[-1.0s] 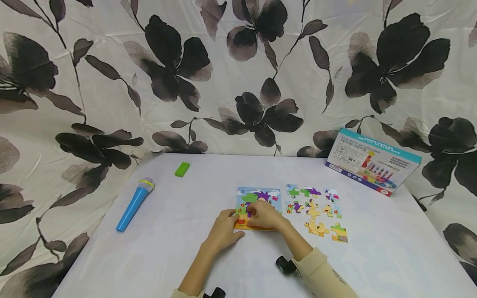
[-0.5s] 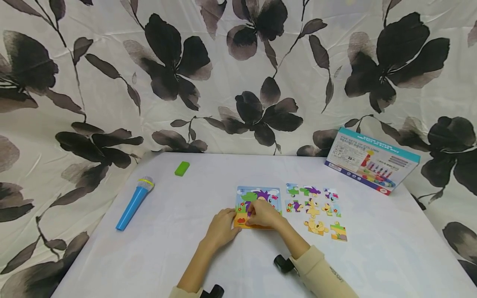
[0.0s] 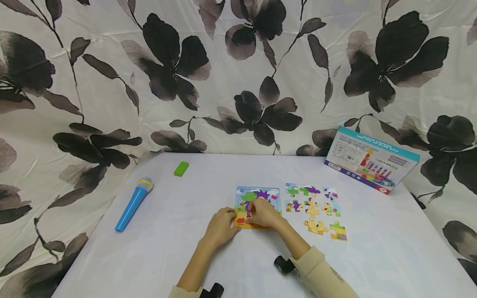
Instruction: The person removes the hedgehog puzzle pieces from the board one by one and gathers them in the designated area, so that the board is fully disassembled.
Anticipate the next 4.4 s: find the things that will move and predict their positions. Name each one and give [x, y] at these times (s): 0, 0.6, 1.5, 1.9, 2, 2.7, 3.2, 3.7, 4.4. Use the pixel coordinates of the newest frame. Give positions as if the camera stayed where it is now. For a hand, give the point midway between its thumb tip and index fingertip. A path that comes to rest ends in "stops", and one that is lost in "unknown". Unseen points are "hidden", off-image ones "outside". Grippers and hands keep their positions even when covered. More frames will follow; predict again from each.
orange corner puzzle piece with red pattern: [241, 219] [263, 212] [292, 221] [293, 222] [293, 221] [294, 223] [293, 223] [293, 223] hidden
right hand: [241, 216] [260, 203] [290, 215] [289, 212] [289, 212] [287, 215] [284, 222] [284, 222] unknown

